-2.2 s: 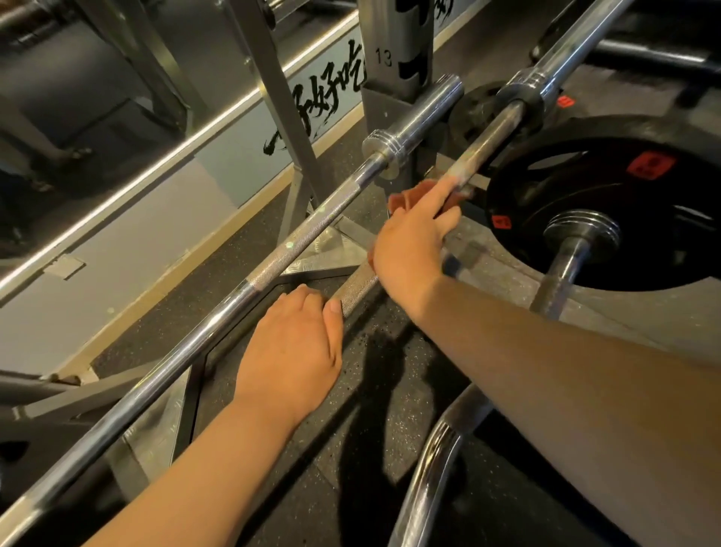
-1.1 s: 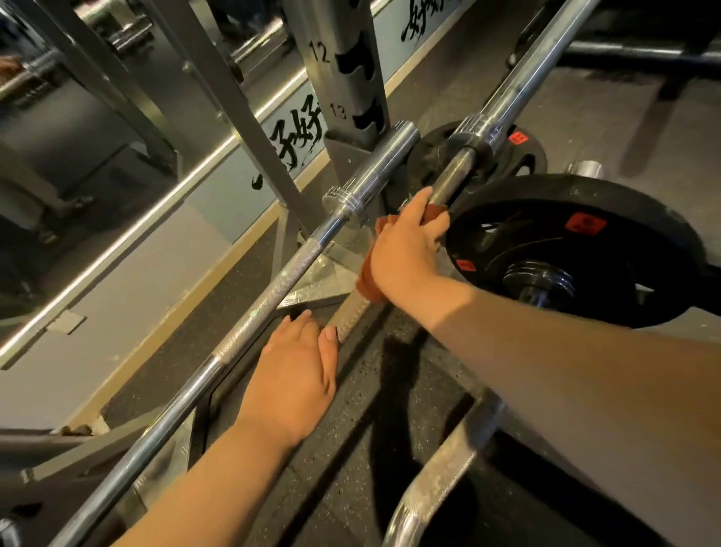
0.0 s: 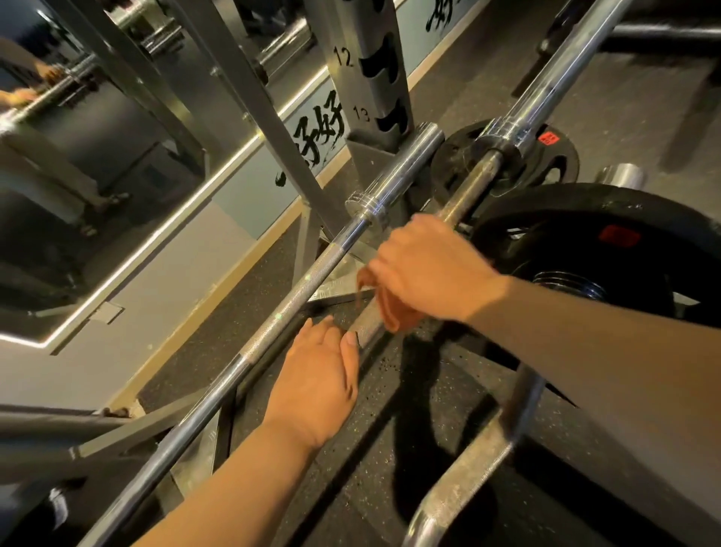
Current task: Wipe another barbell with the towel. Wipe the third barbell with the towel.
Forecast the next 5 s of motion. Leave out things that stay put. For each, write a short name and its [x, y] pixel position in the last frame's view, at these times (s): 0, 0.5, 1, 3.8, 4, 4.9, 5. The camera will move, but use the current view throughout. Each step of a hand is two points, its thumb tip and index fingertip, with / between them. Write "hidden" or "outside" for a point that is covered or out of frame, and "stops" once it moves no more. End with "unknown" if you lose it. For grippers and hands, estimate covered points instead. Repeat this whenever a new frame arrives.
rust-orange towel: [397, 298] [379, 309] [273, 456] hidden hidden hidden hidden
left hand: [351, 333]/[350, 345] [331, 354]/[334, 373] outside/[181, 546] unknown
right hand: [390, 296]/[392, 276] [361, 287]/[385, 289] [254, 445]/[277, 427] unknown

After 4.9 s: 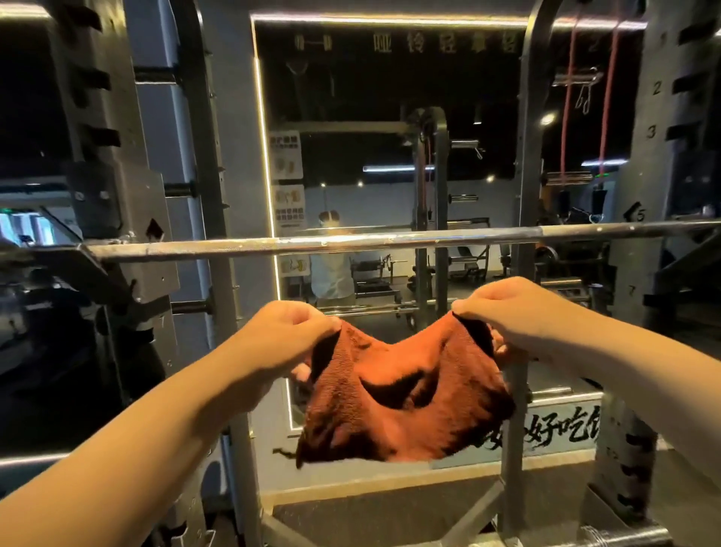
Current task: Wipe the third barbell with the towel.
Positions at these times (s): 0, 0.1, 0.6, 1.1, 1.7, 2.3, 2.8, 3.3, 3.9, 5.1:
rust-orange towel: [403, 397] [420, 407] [496, 358] [510, 386] [516, 241] [497, 245] [496, 243] [493, 250] [495, 249] [469, 254]
left hand: [343, 325]/[333, 349] [380, 323]/[383, 348] [469, 309]/[451, 324] [487, 309]/[469, 305] [489, 228]/[503, 218] [480, 232]/[477, 223] [466, 227]/[471, 235] [472, 219]/[459, 239] [463, 223]/[451, 241] [456, 231]/[445, 227]
right hand: [448, 305]/[471, 337] [415, 306]/[431, 342] [481, 273]/[460, 280] [544, 337]/[543, 325] [533, 225]/[520, 211] [501, 241]/[504, 230] [504, 236]/[501, 229] [500, 246]/[496, 228] [511, 233]/[506, 221] [538, 230]/[519, 232]

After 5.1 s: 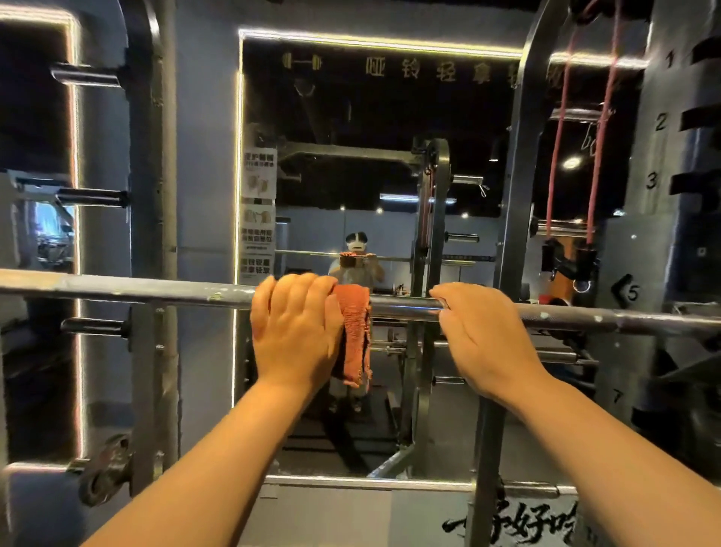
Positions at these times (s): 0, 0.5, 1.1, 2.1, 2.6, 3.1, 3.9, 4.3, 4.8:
rust-orange towel: [347, 327] [381, 326] [301, 317] [368, 319] [349, 322] [304, 310] [320, 322] [357, 311] [366, 315]
left hand: [324, 293]/[323, 283] [356, 287]/[352, 287] [276, 286]/[279, 284] [357, 284]/[343, 299] [339, 288]/[332, 292] [318, 315]/[308, 286] [304, 313]/[304, 288] [335, 306]/[324, 282] [349, 305]/[336, 289]
right hand: [446, 306]/[428, 303] [433, 294]/[439, 323] [399, 289]/[409, 317] [397, 294]/[414, 317] [404, 290]/[413, 319] [396, 290]/[409, 322] [399, 291]/[407, 318] [397, 283]/[407, 319] [399, 289]/[410, 316]

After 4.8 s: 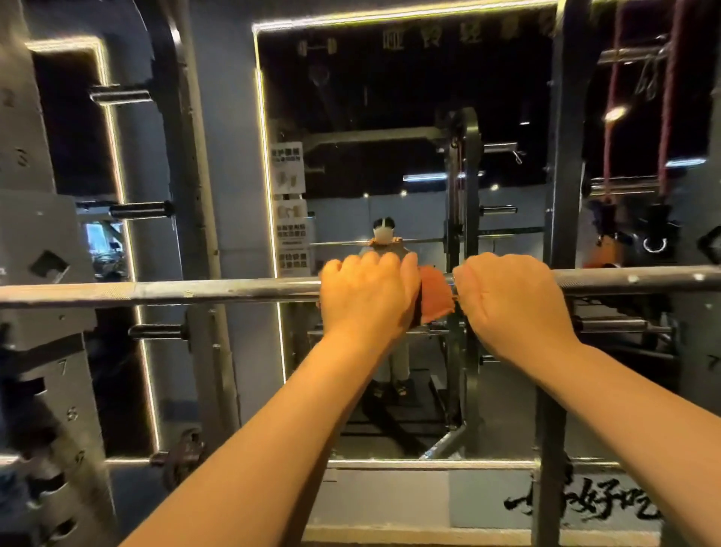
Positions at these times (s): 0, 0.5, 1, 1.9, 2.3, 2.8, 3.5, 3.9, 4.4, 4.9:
rust-orange towel: [428, 295] [357, 297] [406, 299] [415, 295] [486, 317] [515, 306] [652, 295] [576, 315] stops
left hand: [410, 287]/[394, 272] [334, 318]/[335, 266] [380, 310]/[387, 261] [399, 312]/[391, 270] [481, 317]/[480, 266] [423, 297]/[426, 273] [461, 265]/[438, 292] [517, 268]/[504, 276] [519, 260]/[496, 278] [507, 271]/[497, 275]
right hand: [465, 265]/[478, 293] [469, 266]/[476, 301] [468, 281]/[466, 295] [505, 270]/[489, 274] [483, 254]/[470, 245] [518, 288]/[520, 275] [539, 257]/[551, 284] [543, 260]/[557, 284] [539, 263]/[547, 280] [560, 283]/[560, 270]

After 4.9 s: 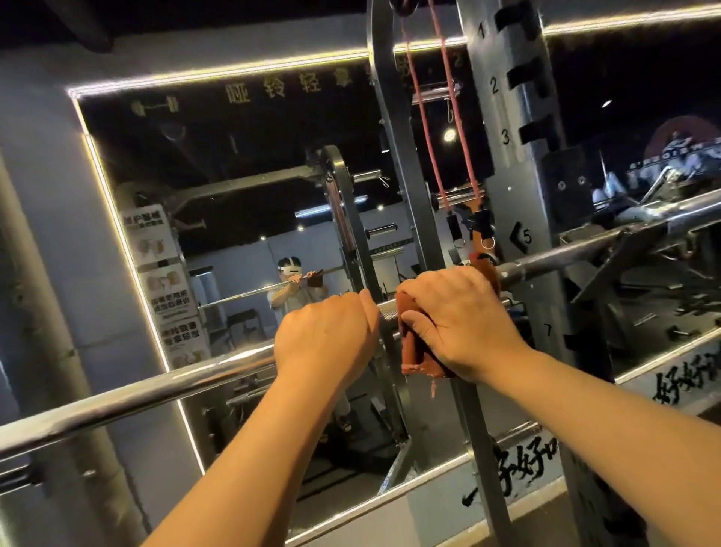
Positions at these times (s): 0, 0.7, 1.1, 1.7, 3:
rust-orange towel: [426, 336] [442, 315] [437, 326] [439, 327] [424, 332]
right hand: [405, 309]/[406, 294] [437, 269]/[447, 295] [418, 293]/[417, 297] [425, 299]/[425, 291] [397, 290]/[401, 296]

